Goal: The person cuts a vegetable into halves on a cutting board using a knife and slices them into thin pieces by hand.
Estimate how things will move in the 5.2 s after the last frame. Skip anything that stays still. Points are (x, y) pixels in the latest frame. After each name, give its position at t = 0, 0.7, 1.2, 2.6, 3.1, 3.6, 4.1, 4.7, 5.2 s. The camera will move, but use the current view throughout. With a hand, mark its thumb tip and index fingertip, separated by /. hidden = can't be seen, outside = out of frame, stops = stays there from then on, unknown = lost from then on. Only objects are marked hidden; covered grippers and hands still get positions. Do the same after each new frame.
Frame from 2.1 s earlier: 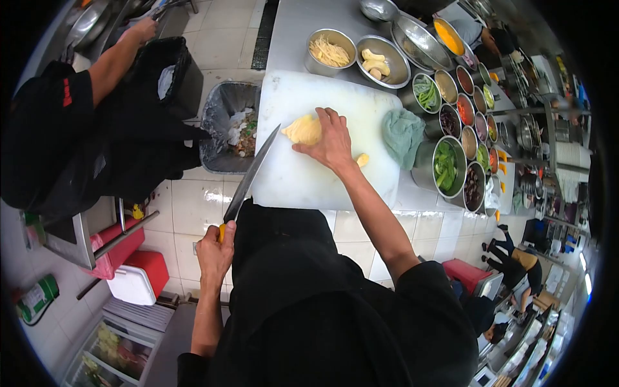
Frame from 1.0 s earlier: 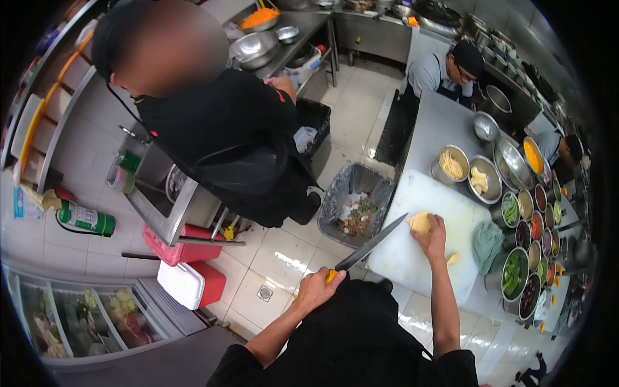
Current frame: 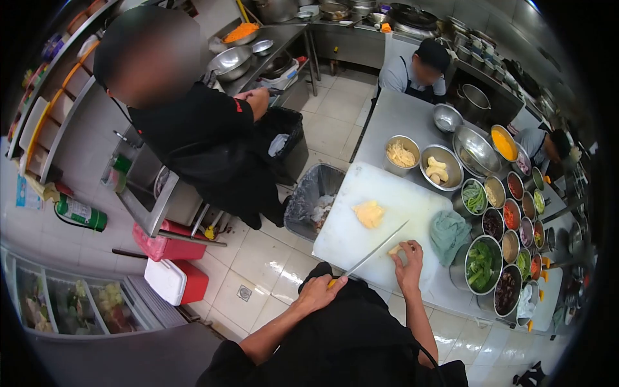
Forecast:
chef's knife with yellow handle: (362, 263) (344, 248) (328, 248) (358, 253) (360, 255) (362, 255) (361, 255) (368, 251) (362, 255)
peeled ginger piece: (396, 250) (395, 243) (395, 243) (390, 231) stops
left hand: (346, 278)/(330, 288) (326, 265)/(314, 281) (308, 269)/(300, 284) (338, 268)/(323, 284) (340, 269)/(327, 285) (343, 271)/(327, 285) (343, 271)/(327, 283) (347, 267)/(333, 282) (344, 273)/(329, 284)
right hand: (395, 258)/(402, 245) (276, 79)/(283, 52) (403, 223)/(407, 210) (389, 240)/(394, 228) stops

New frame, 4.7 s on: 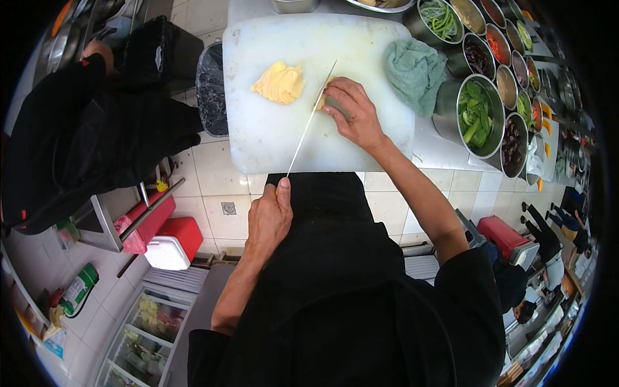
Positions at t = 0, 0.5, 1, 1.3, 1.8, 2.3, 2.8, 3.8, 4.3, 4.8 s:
chef's knife with yellow handle: (303, 138) (300, 142) (305, 135) (299, 147) (298, 131) (304, 139) (303, 126) (306, 125) (304, 144) (303, 126)
left hand: (284, 179)/(279, 200) (287, 183)/(278, 200) (288, 174)/(283, 197) (285, 190)/(277, 210) (285, 169)/(280, 192) (289, 182)/(283, 204) (289, 165)/(284, 191) (292, 166)/(286, 189) (289, 187)/(280, 207) (290, 165)/(284, 186)

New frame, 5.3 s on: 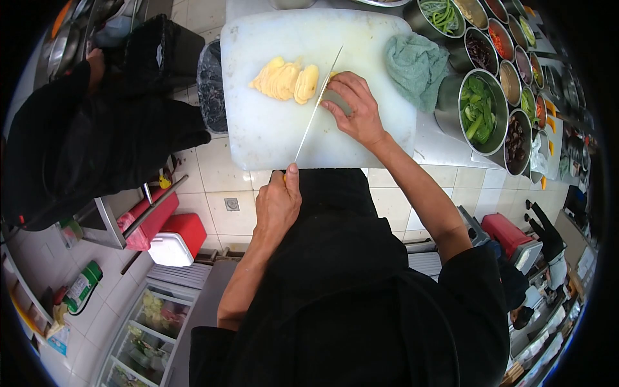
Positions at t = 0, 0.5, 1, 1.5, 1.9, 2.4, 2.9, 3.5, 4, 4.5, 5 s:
chef's knife with yellow handle: (309, 124) (307, 124) (309, 123) (304, 133) (305, 121) (303, 129) (303, 126) (307, 124) (297, 148) (306, 119) (305, 129)
left hand: (294, 166)/(287, 186) (292, 163)/(284, 183) (294, 163)/(287, 186) (293, 169)/(285, 188) (290, 158)/(283, 181) (287, 165)/(282, 188) (286, 163)/(281, 187) (289, 163)/(284, 187) (282, 186)/(276, 207) (289, 159)/(282, 184) (288, 170)/(279, 191)
right hand: (326, 103)/(330, 87) (326, 103)/(330, 86) (327, 103)/(330, 85) (326, 102)/(330, 85) (333, 92)/(334, 82) (332, 88)/(332, 79) stops

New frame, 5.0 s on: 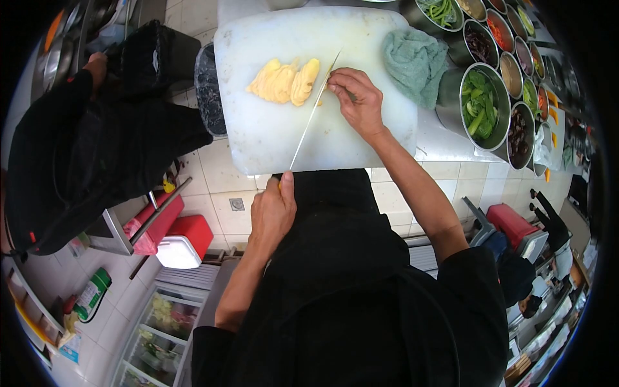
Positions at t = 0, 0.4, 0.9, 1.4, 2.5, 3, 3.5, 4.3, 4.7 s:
chef's knife with yellow handle: (305, 132) (306, 123) (310, 121) (299, 145) (306, 126) (312, 115) (305, 126) (309, 123) (307, 118)
left hand: (290, 174)/(282, 195) (290, 162)/(283, 184) (292, 162)/(286, 186) (285, 182)/(277, 200) (291, 164)/(283, 185) (292, 156)/(284, 179) (289, 165)/(281, 184) (289, 164)/(280, 185) (288, 156)/(280, 180)

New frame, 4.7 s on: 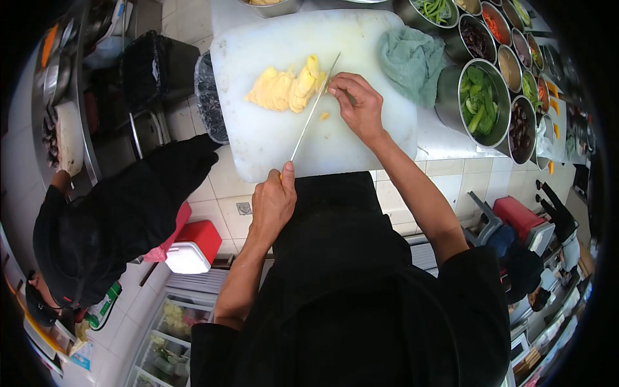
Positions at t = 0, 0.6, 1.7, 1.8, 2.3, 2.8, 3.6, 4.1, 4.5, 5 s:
chef's knife with yellow handle: (307, 125) (303, 140) (276, 144) (265, 141) (245, 139) (262, 139) (282, 140) (276, 163) (282, 169) (252, 171)
peeled ginger piece: (330, 86) (330, 86) (352, 104) (350, 105) (351, 117) (349, 96) (365, 104) stops
long thin ginger slice: hidden hidden hidden hidden hidden hidden (309, 93) (317, 125) (325, 134) (352, 124)
left hand: (290, 163)/(283, 186) (286, 180)/(279, 201) (267, 177)/(258, 187) (259, 177)/(250, 186) (235, 181)/(229, 188) (259, 179)/(243, 187) (281, 179)/(263, 191) (270, 194)/(248, 201) (274, 199)/(251, 205) (249, 210)/(234, 219)
right hand: (334, 87)/(333, 82) (333, 88)/(333, 83) (356, 109)/(359, 98) (354, 111)/(356, 100) (355, 121)/(358, 109) (354, 87)/(355, 78) (359, 97)/(355, 78) (334, 129)/(327, 126) (339, 132)/(336, 130) (336, 83)/(323, 74)

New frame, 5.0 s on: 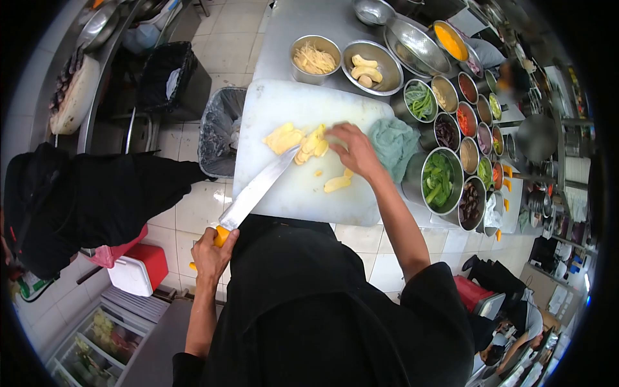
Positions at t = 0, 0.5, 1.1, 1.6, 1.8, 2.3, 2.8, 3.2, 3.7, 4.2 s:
chef's knife with yellow handle: (248, 199) (252, 207) (250, 206) (250, 207) (252, 207) (248, 208) (247, 208) (247, 207) (247, 208) (248, 220)
small thin ginger slice: hidden (328, 140) (324, 144) (328, 152) (324, 150) (328, 152) (315, 141) (316, 145) (314, 141) hidden
left hand: (236, 232)/(217, 237) (241, 239)/(223, 247) (241, 238)/(223, 245) (241, 240)/(223, 246) (242, 239)/(225, 246) (240, 240)/(223, 247) (240, 241)/(222, 247) (240, 241)/(223, 247) (241, 240)/(224, 248) (238, 250)/(222, 264)
right hand: (335, 149)/(328, 139) (335, 137)/(333, 133) (325, 150)/(326, 139) (335, 154)/(336, 147) (329, 153)/(327, 142) (332, 156)/(331, 143) (319, 150)/(319, 136) (322, 148)/(324, 140) (322, 147)/(314, 131) (316, 158)/(307, 140)

